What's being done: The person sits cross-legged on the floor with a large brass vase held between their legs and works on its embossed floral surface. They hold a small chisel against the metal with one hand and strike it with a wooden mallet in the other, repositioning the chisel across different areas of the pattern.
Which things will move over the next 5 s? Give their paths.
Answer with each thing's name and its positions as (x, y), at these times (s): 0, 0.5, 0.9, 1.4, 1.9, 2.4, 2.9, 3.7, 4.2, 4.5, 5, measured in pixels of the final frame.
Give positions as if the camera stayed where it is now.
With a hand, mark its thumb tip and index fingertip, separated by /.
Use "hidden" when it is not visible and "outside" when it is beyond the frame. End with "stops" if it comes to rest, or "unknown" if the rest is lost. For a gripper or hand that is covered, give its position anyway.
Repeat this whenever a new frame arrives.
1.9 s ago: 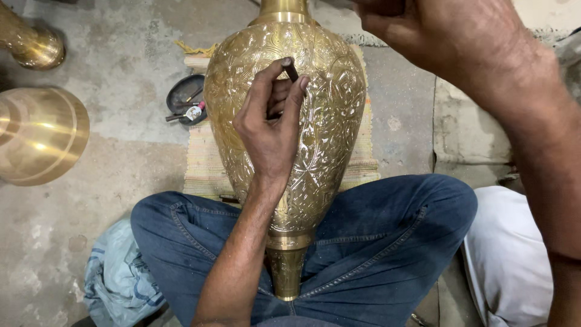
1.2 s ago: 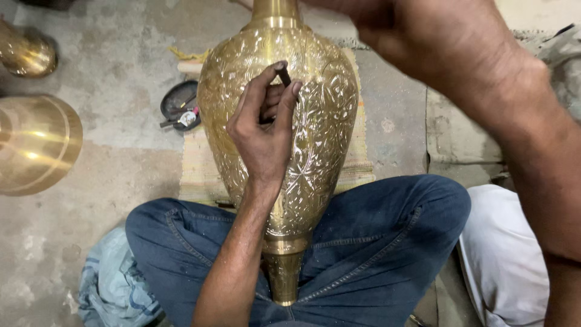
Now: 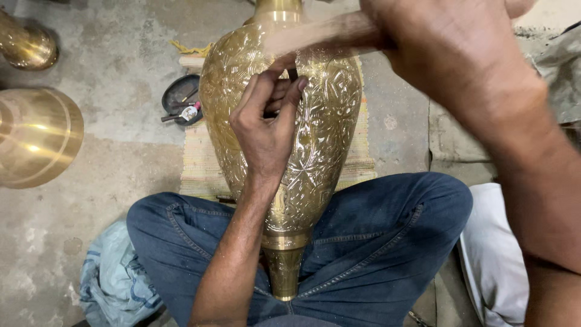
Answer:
small dark metal chisel: (292, 73) (294, 74) (294, 72) (295, 73) (297, 78) (296, 79) (298, 81) (301, 80) (304, 78) (308, 73) (219, 36)
wooden block mallet: (368, 30) (370, 32) (372, 22) (358, 32) (370, 43) (368, 44) (368, 46) (378, 43) (378, 33) (356, 38) (357, 2)
left hand: (298, 85)/(288, 67) (300, 86)/(289, 66) (301, 87)/(291, 66) (300, 87)/(290, 67) (301, 89)/(291, 69) (301, 90)/(293, 68) (302, 92)/(295, 75) (302, 95)/(298, 76) (305, 94)/(302, 72) (307, 88)/(303, 66) (226, 39)/(212, 18)
right hand: (378, 26)/(383, 18) (375, 32)/(381, 28) (369, 34)/(372, 24) (374, 39)/(384, 38) (378, 44)/(380, 38) (378, 47)/(383, 41) (381, 49)/(381, 35) (364, 57)/(365, 48) (366, 47)/(377, 39) (362, 41)/(365, 21) (368, 21)/(380, 3)

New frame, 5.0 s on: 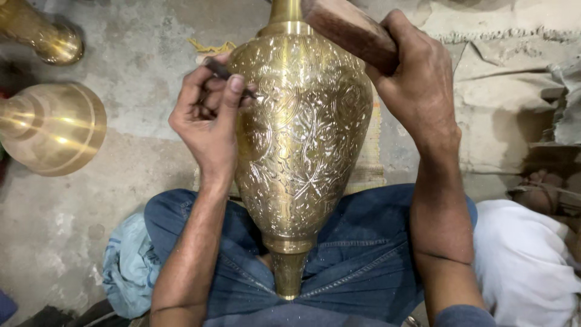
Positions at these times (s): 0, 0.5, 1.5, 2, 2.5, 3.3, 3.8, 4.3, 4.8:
large engraved brass vase: (290, 133) (290, 133) (290, 133) (290, 133) (282, 132) (279, 141) (277, 163) stops
small dark metal chisel: (228, 76) (285, 78) (264, 118) (231, 131) (170, 143) (185, 145) (284, 178) (289, 176) (288, 175)
wooden block mallet: (363, 38) (354, 52) (362, 63) (362, 66) (369, 113) (375, 118) (371, 112) (333, 151) (367, 151)
left hand: (234, 80)/(221, 59) (288, 91)/(280, 67) (273, 125)/(261, 101) (235, 133)/(227, 118) (180, 146)/(177, 133) (192, 142)/(195, 137) (284, 187)/(279, 173) (290, 188)/(286, 177) (289, 185)/(285, 167)
right hand: (374, 55)/(385, 41) (366, 79)/(376, 48) (375, 82)/(381, 54) (386, 83)/(387, 57) (352, 67)/(346, 84) (362, 69)/(360, 81) (371, 117)/(374, 110) (358, 154)/(346, 137) (371, 150)/(378, 151)

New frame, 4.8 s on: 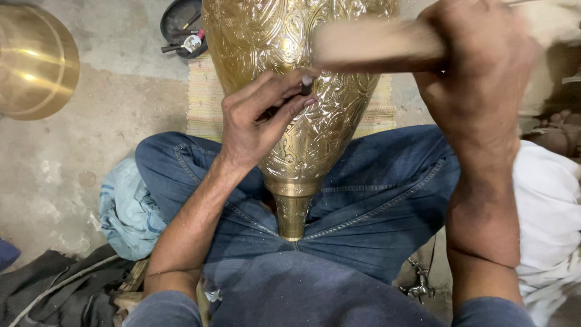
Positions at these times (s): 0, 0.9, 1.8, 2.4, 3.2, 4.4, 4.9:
small dark metal chisel: (306, 87) (306, 87) (303, 90) (301, 89) (302, 120) (308, 116) (307, 116)
wooden block mallet: (409, 45) (410, 48) (399, 74) (413, 60) (399, 123) hidden (394, 109)
left hand: (306, 101)/(303, 76) (306, 100)/(303, 75) (307, 101)/(295, 75) (301, 105)/(301, 80) (305, 134)/(298, 107) (310, 129)/(307, 108) (311, 127)/(305, 107)
right hand: (412, 46)/(426, 41) (426, 53)/(439, 40) (440, 80)/(444, 63) (412, 75)/(429, 45) (417, 134)/(423, 125) unknown

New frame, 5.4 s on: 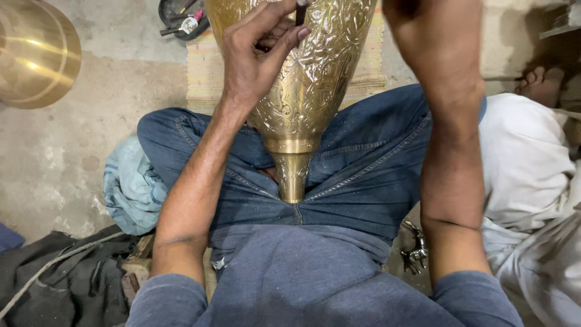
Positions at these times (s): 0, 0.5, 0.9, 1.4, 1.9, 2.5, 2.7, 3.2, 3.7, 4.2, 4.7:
small dark metal chisel: (300, 15) (303, 17) (302, 18) (301, 14) (301, 11) (303, 9) (303, 10) (300, 9) (303, 7) (294, 4) (300, 8)
wooden block mallet: (390, 7) (408, 12) (381, 10) outside outside (398, 1) (405, 1) outside outside outside (384, 0)

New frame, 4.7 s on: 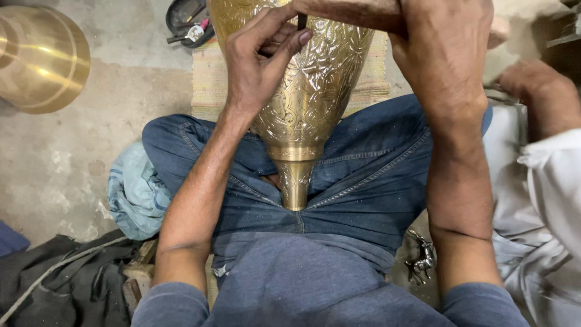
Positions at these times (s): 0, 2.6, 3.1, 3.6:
small dark metal chisel: (301, 22) (299, 6) (300, 4) (302, 1)
left hand: (306, 38)/(300, 9) (302, 17)/outside (302, 17)/(295, 11) (305, 16)/(297, 15)

